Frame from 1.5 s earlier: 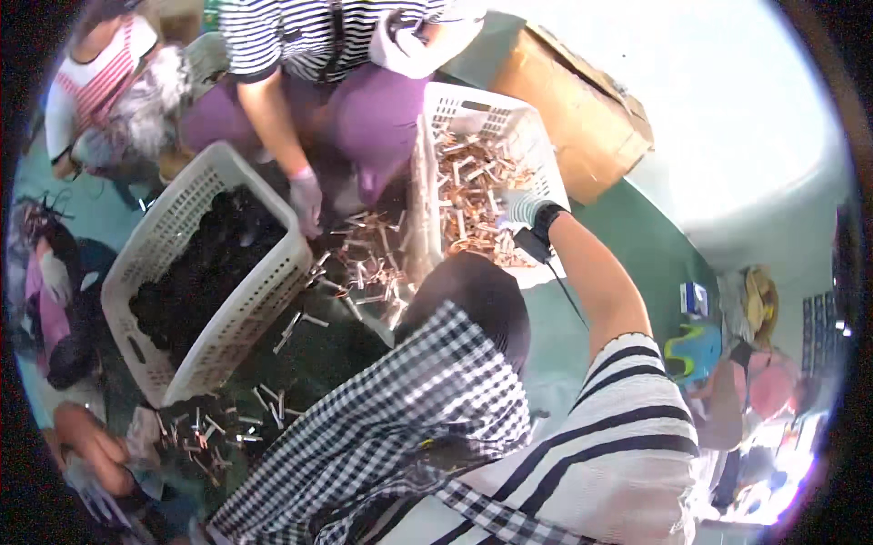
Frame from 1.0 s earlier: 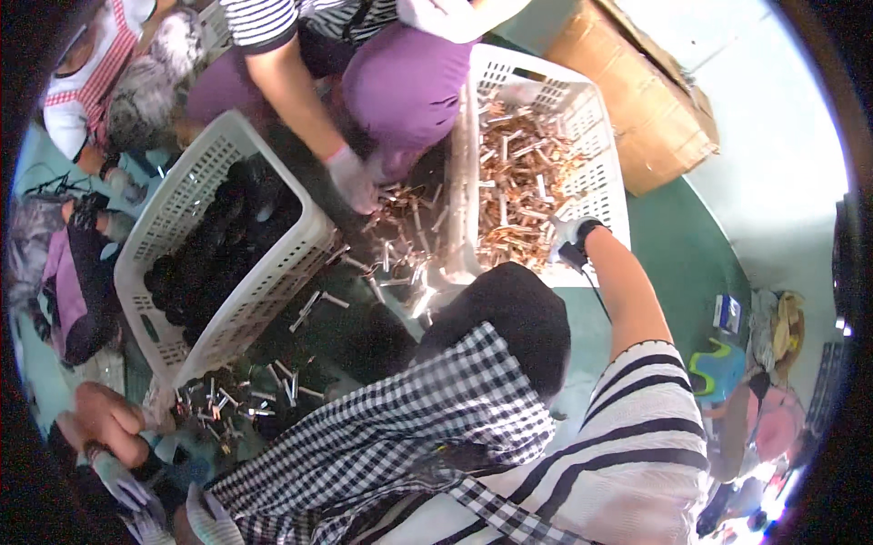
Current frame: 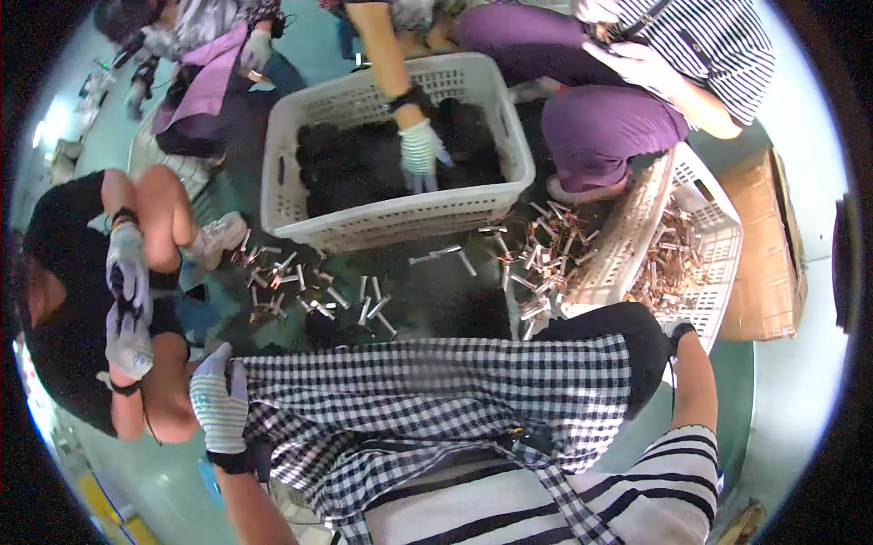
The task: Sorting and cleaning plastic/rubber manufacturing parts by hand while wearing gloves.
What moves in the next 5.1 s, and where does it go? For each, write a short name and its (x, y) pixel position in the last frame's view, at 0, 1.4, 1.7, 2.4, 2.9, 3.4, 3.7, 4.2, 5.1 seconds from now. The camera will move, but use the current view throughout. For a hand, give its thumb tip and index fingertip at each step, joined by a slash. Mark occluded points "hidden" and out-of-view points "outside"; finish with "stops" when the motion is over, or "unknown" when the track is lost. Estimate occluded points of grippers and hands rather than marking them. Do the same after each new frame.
left hand: (234, 365)/(225, 348) (235, 378)/(218, 360) (235, 373)/(221, 349) (235, 343)/(221, 324) (239, 342)/(224, 324) (237, 345)/(224, 327) (231, 350)/(216, 333) (242, 273)/(245, 265) (244, 373)/(234, 353)
right hand: (653, 337)/(656, 339) (293, 263)/(284, 228) (458, 236)/(455, 204) (641, 314)/(664, 292) (618, 293)/(638, 261) (615, 292)/(634, 271) (622, 282)/(634, 278) (641, 278)/(645, 279) (686, 236)/(695, 220)

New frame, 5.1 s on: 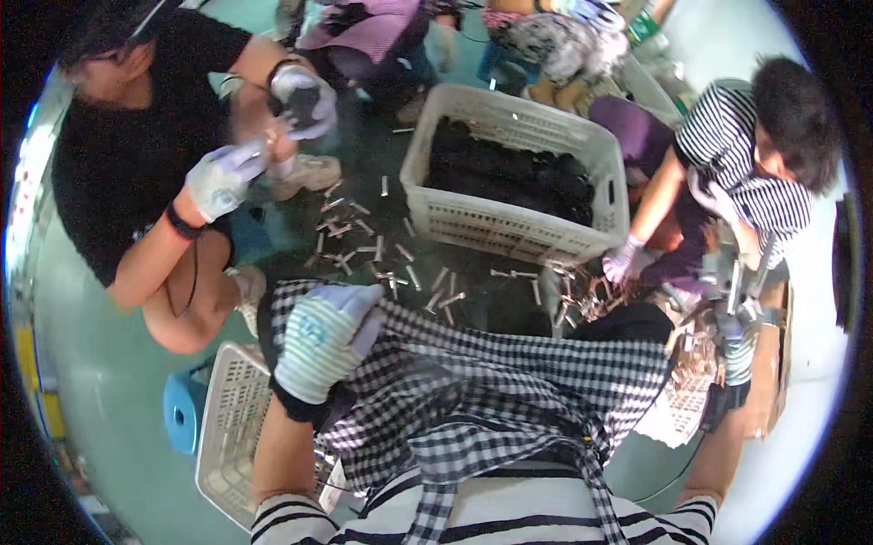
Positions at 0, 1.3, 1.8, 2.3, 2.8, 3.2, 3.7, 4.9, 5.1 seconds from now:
bunch of copper and silver metal clips: (734, 302) (441, 209) (526, 178) (535, 181) (587, 171) (575, 162) (541, 188) (576, 183) (556, 186)
left hand: (375, 316)/(379, 292) (394, 314)/(397, 289) (516, 204)/(535, 138) (551, 138)/(546, 152) (562, 153)/(560, 169) (517, 79)/(513, 87) (485, 69)/(485, 79) (469, 112)/(473, 114) (463, 140)/(467, 138)
right hand: (716, 317)/(725, 307) (448, 226)/(444, 222) (535, 202)/(505, 211) (547, 190)/(525, 190) (565, 165)/(562, 137) (583, 153)/(577, 150) (538, 209)/(536, 196) (561, 200)/(571, 178) (550, 206)/(553, 190)

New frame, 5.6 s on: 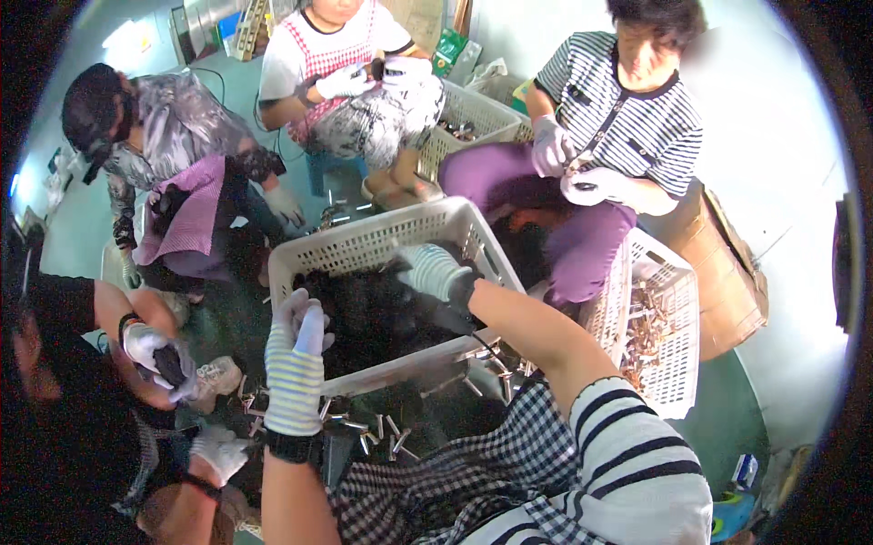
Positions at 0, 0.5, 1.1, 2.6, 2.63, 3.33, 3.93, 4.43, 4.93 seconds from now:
bunch of copper and silver metal clips: (398, 259) (386, 345) (381, 427) (438, 395) (442, 385) (403, 342) (402, 337) (376, 385) (374, 390)
round black rubber part: hidden (363, 354) (328, 355) (351, 356) (356, 351) (346, 350) (353, 351) (335, 345) (328, 356)
left hand: (316, 306)/(311, 292) (334, 319)/(368, 300) (284, 317)/(332, 317) (324, 329)/(352, 307) (335, 331)/(351, 305) (365, 352)/(372, 333) (350, 326)/(359, 315) (290, 305)/(349, 298) (284, 316)/(342, 310)
right hand: (405, 273)/(400, 254) (395, 386)/(387, 352) (406, 466)/(366, 426) (466, 376)/(405, 375) (468, 356)/(408, 355) (414, 361)/(417, 323) (423, 372)/(394, 332) (431, 417)/(393, 420) (396, 407)/(392, 421)

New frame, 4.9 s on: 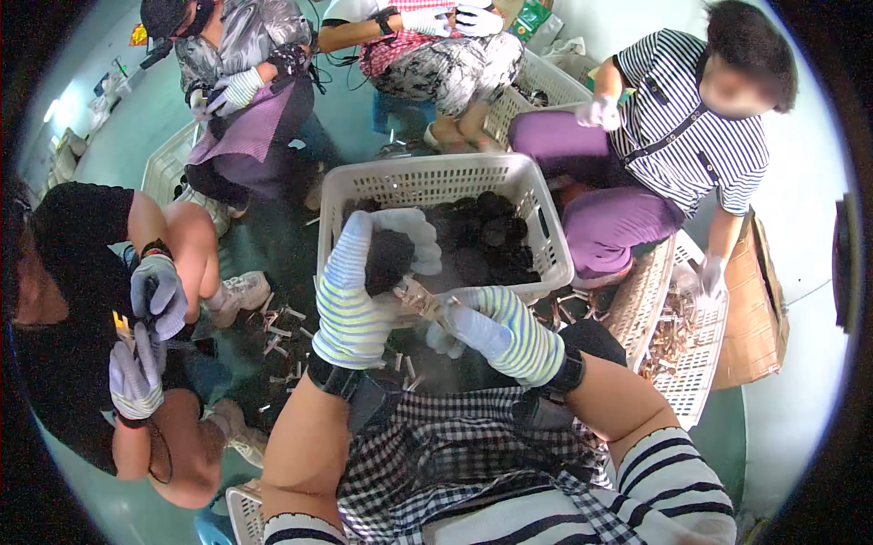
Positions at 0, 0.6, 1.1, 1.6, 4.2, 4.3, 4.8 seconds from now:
bunch of copper and silver metal clips: (423, 301) (455, 320) (520, 268) (503, 159) hidden hidden hidden
left hand: (355, 212)/(410, 219) (446, 279)/(472, 281) (288, 208)/(310, 179) (429, 241)/(423, 230) (166, 347)/(167, 328) (155, 346)/(158, 331) outside/(291, 535)
right hand: (444, 318)/(430, 339) (454, 330)/(447, 350) (505, 286)/(502, 263) (483, 223)/(475, 236) (412, 362)/(405, 339) (410, 362)/(402, 338) (440, 374)/(424, 333)

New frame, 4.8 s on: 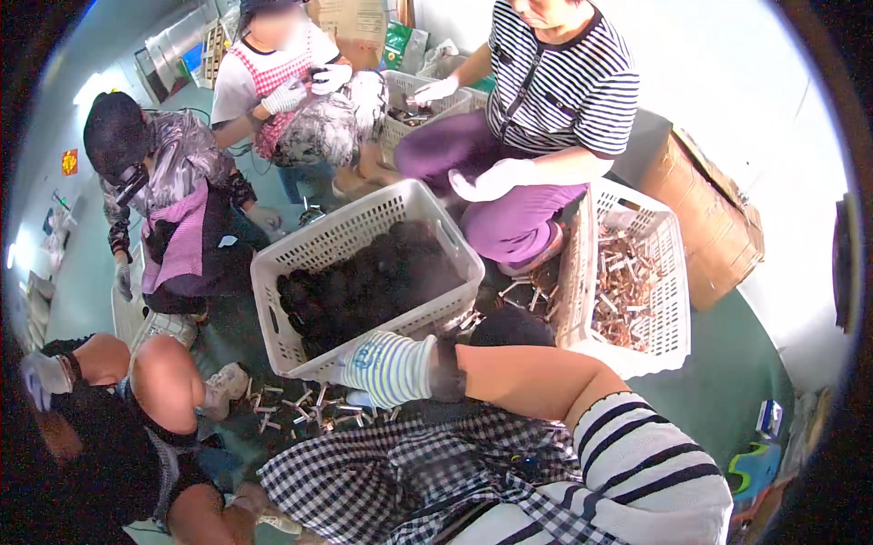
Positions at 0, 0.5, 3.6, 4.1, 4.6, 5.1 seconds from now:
left hand: outside (246, 362)/(254, 340) (225, 338)/(219, 327) (255, 332)/(250, 322) (272, 311)/(271, 300) (302, 294)/(306, 279)
right hand: (355, 400)/(336, 371) (371, 401)/(358, 374) (591, 344)/(593, 344) (585, 340)/(589, 343) (601, 326)/(606, 323) (646, 274)/(677, 239)

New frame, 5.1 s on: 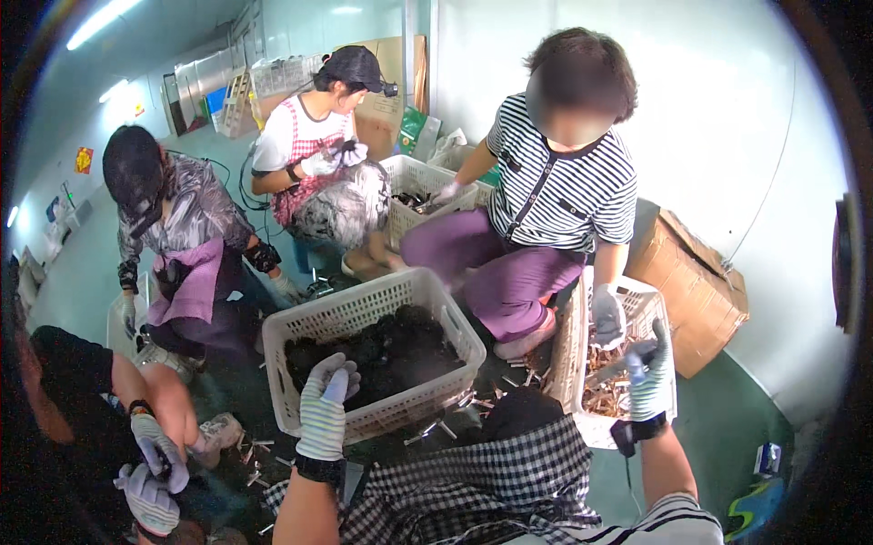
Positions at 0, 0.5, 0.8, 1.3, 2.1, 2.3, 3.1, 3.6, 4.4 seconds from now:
round black rubber part: (341, 381) hidden hidden hidden hidden hidden hidden hidden (322, 389)
bunch of copper and silver metal clips: (621, 365) (324, 377) (308, 380) (308, 381) (325, 374) (328, 371) (344, 362) (349, 359) (344, 381)
left hand: (342, 370)/(344, 357) (364, 386)/(363, 366) (329, 381)/(334, 365) (317, 375)/(328, 365) (337, 385)/(341, 371) (342, 385)/(342, 371) (351, 394)/(341, 366) (344, 391)/(349, 379) (319, 393)/(303, 363)
right hand: (632, 356)/(658, 325) (368, 369)/(366, 368) (337, 416)/(331, 396) (340, 421)/(328, 387) (345, 416)/(326, 368) (346, 414)/(330, 374) (356, 402)/(349, 379) (354, 401)/(355, 371) (337, 412)/(340, 390)

